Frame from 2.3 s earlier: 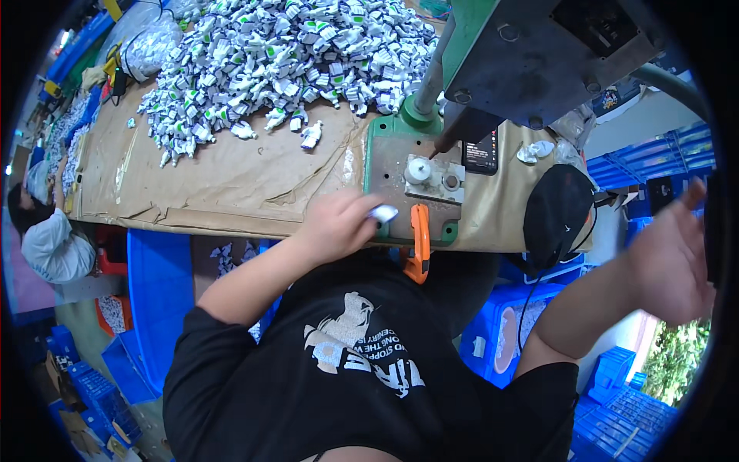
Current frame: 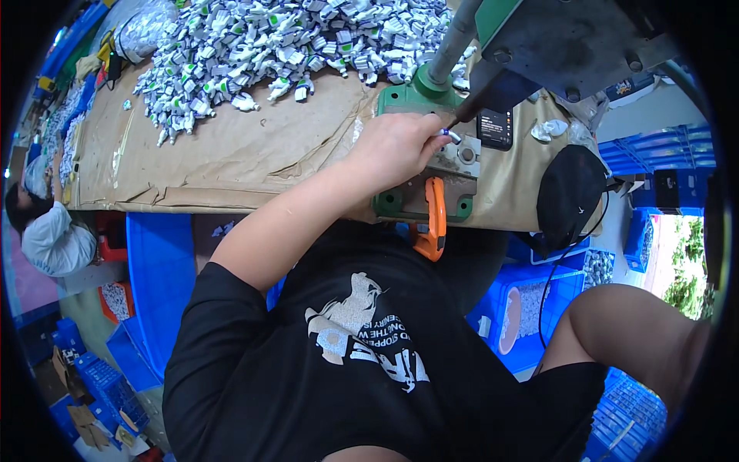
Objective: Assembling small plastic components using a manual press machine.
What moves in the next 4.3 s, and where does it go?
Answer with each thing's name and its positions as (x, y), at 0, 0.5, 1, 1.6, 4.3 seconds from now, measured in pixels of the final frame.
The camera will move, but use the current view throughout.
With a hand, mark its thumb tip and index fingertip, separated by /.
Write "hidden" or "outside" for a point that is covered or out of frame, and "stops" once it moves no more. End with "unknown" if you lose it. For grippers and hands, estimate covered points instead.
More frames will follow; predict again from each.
small white and purple plastic part: (449, 135) (451, 136) (359, 183) hidden hidden
left hand: (444, 140)/(431, 133) (443, 143)/(432, 136) (345, 185)/(354, 172) (276, 173)/(269, 171) (346, 201)/(349, 189)

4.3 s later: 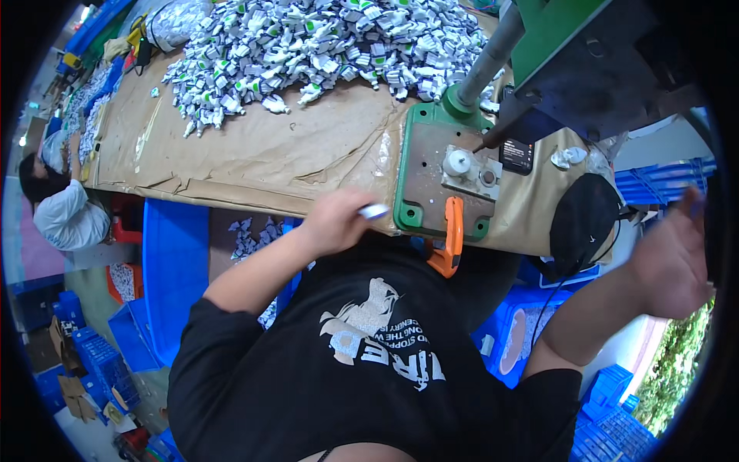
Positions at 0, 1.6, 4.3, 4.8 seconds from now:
small white and purple plastic part: hidden (429, 132) (473, 159) (470, 159)
left hand: (366, 212)/(370, 200) (433, 135)/(430, 129) (466, 164)/(459, 155) (462, 165)/(451, 158)
right hand: (698, 240)/(702, 204) (548, 187)/(546, 181) unknown

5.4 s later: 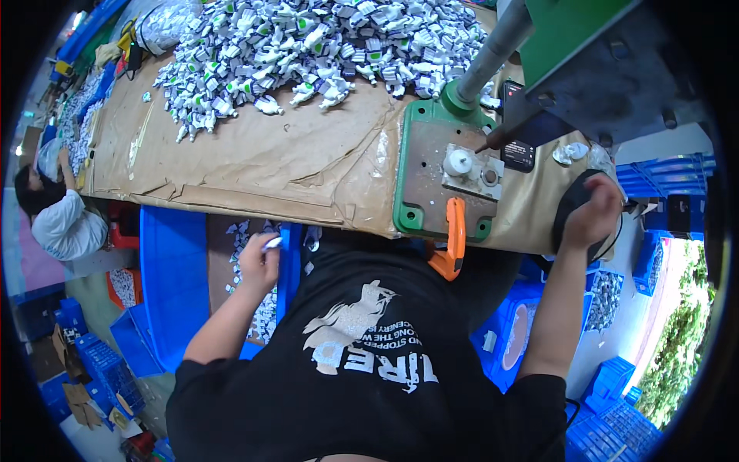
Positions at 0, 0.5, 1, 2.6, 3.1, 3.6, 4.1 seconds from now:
small white and purple plastic part: hidden hidden (359, 114) (471, 157) (469, 156) (387, 206) hidden
left hand: (281, 250)/(280, 240) (320, 105)/(310, 102) (362, 118)/(352, 112) (468, 165)/(454, 156) (464, 163)/(454, 155) (373, 207)/(382, 193) (290, 204)/(286, 203)
right hand: (606, 190)/(599, 181) (550, 187)/(543, 186) (554, 189)/(547, 187) unknown

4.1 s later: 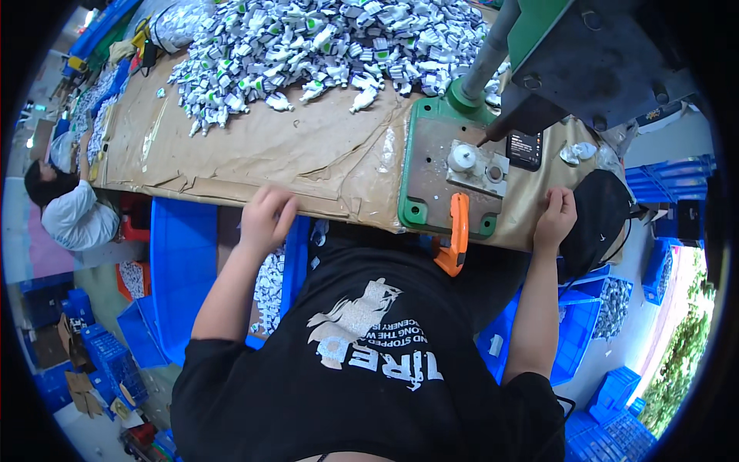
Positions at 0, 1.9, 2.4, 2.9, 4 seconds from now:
small white and purple plastic part: (364, 99) (474, 150) (477, 152) (411, 191) hidden
left hand: (295, 200)/(292, 199) (468, 157)/(460, 150) (468, 160)/(455, 154) (394, 197)/(404, 182) (341, 114)/(323, 106)

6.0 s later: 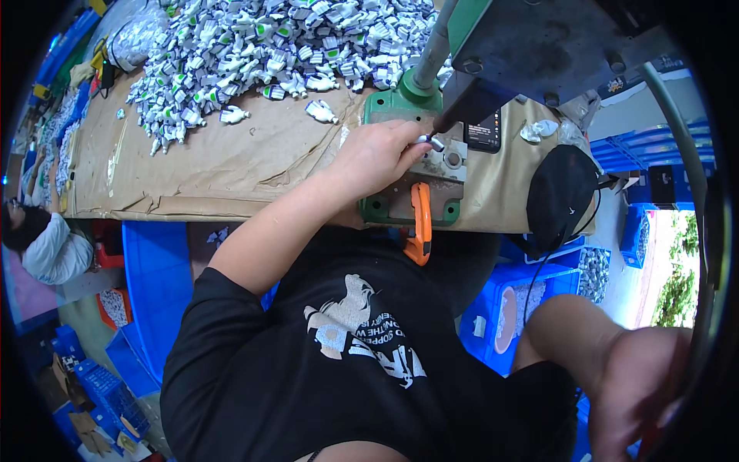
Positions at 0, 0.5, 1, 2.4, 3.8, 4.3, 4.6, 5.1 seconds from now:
small white and purple plastic part: (431, 142) (281, 230) hidden hidden hidden hidden hidden hidden
small white and purple plastic part: (321, 112) (321, 112) (321, 112) (397, 118) (433, 143) (430, 143) (424, 144) (245, 248)
left hand: (426, 150)/(414, 143) (286, 232)/(288, 218) (277, 181)/(281, 163) (401, 111)/(396, 120) (431, 152)/(415, 146) (424, 151)/(417, 143) (428, 152)/(416, 138) (249, 253)/(248, 241)

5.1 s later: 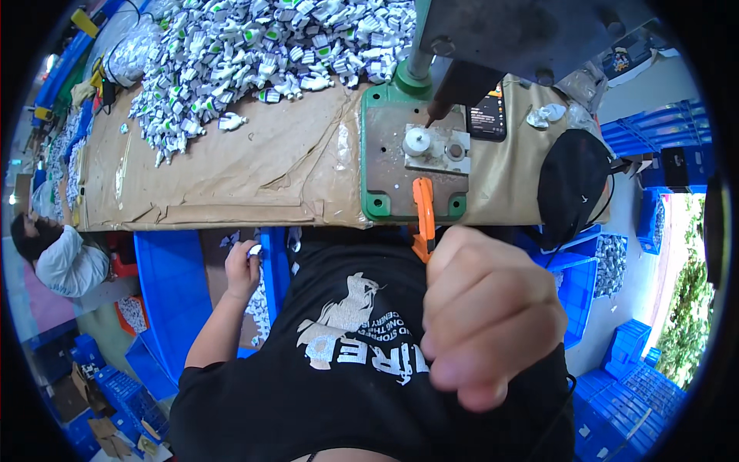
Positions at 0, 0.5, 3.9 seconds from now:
small white and purple plastic part: (232, 121) (232, 121) (253, 240)
left hand: (259, 254)/(256, 242) (251, 154)/(240, 138) (263, 240)/(262, 234)

